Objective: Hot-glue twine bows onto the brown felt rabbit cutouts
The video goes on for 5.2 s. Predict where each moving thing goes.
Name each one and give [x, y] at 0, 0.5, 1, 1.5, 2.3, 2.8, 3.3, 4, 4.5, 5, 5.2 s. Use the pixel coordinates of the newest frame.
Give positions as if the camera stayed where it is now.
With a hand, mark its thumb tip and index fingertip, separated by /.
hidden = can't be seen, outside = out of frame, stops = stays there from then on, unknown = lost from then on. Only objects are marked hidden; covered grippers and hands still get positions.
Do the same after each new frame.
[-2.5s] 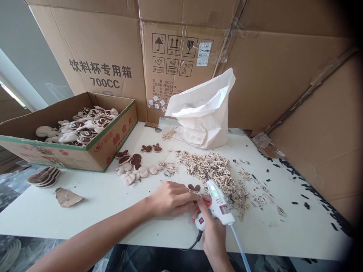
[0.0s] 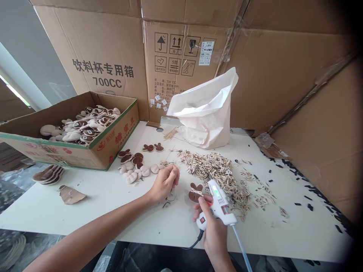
left hand: [177, 167]/[175, 181] [182, 170]/[184, 177] [180, 176]/[181, 179] [184, 174]/[185, 182] [182, 174]/[183, 179] [178, 170]/[177, 183] [182, 169]/[181, 173] [182, 169]/[181, 174] [182, 170]/[182, 174] [179, 168]/[174, 181] [185, 173]/[181, 179]

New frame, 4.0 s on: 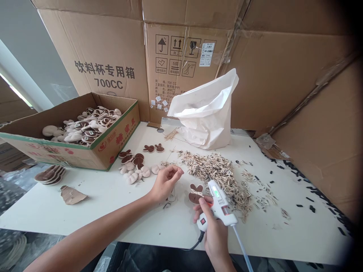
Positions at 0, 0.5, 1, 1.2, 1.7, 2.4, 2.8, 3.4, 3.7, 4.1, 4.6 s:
brown felt rabbit with twine bow: [196, 193] [196, 193] [196, 194] [196, 194] [196, 194] [196, 194] [196, 194] [192, 195] [192, 194] [181, 173] [180, 172]
left hand: [182, 170]/[182, 175] [183, 171]/[182, 175] [180, 169]/[175, 181] [185, 173]/[182, 180] [183, 170]/[180, 182] [183, 173]/[184, 178] [188, 180]/[187, 178] [194, 193]/[194, 192] [193, 190]/[191, 190] [183, 169]/[180, 172] [182, 167]/[178, 171]
right hand: [201, 197]/[202, 198] [201, 197]/[202, 199] [201, 197]/[203, 199] [201, 196]/[202, 198] [201, 196]/[202, 198] [201, 197]/[202, 199] [201, 197]/[201, 198] [198, 197]/[199, 198] [200, 197]/[199, 198] [201, 198]/[198, 207] [201, 198]/[193, 208]

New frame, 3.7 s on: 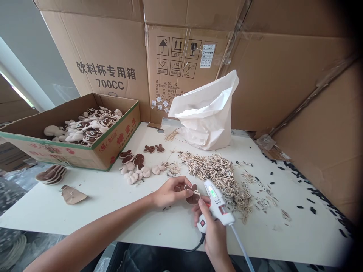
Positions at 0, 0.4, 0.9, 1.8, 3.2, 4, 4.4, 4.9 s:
white hot glue gun: [216, 202] [215, 202] [213, 204] [206, 207] stops
brown felt rabbit with twine bow: [192, 194] [181, 173] stops
left hand: [193, 191]/[192, 190] [184, 169]/[180, 172] stops
right hand: [200, 198]/[199, 199] [202, 199]/[199, 208] [201, 199]/[193, 209] [195, 202]/[191, 219] [193, 206]/[192, 221] stops

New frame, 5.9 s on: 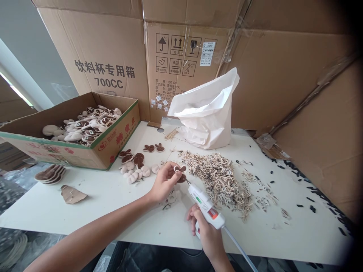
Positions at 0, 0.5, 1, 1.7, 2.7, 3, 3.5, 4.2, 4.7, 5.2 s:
white hot glue gun: [205, 206] [205, 207] [204, 207] [204, 207] [205, 207] [205, 207] [205, 207] [204, 206] [207, 207] [213, 205]
right hand: [192, 206]/[192, 219] [191, 207]/[192, 219] [191, 207]/[192, 219] [192, 207]/[192, 220] [192, 207]/[192, 218] [193, 205]/[191, 215] [193, 204]/[191, 218] [193, 203]/[192, 218] [195, 204]/[191, 218] [200, 202]/[196, 205]

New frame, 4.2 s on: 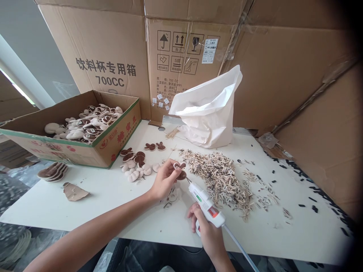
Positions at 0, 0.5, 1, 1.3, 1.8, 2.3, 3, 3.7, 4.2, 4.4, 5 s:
white hot glue gun: [205, 205] [208, 206] [214, 204] [220, 202] stops
brown felt rabbit with twine bow: [180, 171] [180, 171] [179, 169] [193, 197] [194, 203] stops
left hand: [182, 166]/[178, 170] [182, 166]/[178, 169] [181, 164]/[180, 169] [195, 194]/[195, 193] [198, 201]/[197, 195] [184, 177]/[183, 184] [192, 193]/[196, 177] [192, 194]/[196, 176] [191, 191]/[192, 179] [192, 191]/[193, 181] [189, 185]/[188, 182]
right hand: [194, 202]/[192, 217] [195, 203]/[192, 217] [201, 201]/[197, 204] [207, 196]/[202, 199] [200, 195]/[200, 200] [203, 195]/[204, 200] stops

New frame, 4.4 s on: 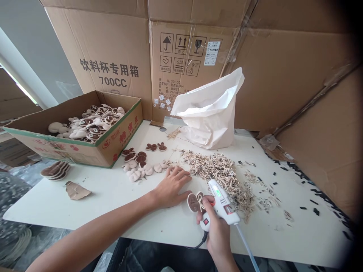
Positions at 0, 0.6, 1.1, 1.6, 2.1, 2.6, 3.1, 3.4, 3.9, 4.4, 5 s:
brown felt rabbit with twine bow: [195, 202] [195, 202] [195, 202] [197, 202] [197, 202] [197, 202] [197, 202] [197, 202] [200, 200] stops
small white decorative piece: hidden hidden hidden hidden hidden hidden hidden hidden [193, 184] [197, 205] [197, 205]
left hand: [193, 192]/[194, 181] [190, 186]/[189, 182] [183, 166]/[176, 176] [184, 174]/[174, 179] [187, 185]/[187, 186] [184, 181]/[185, 182] [184, 183]/[187, 183] [184, 182]/[187, 183] [192, 182]/[192, 183] [196, 203]/[200, 198] [195, 204]/[198, 201]

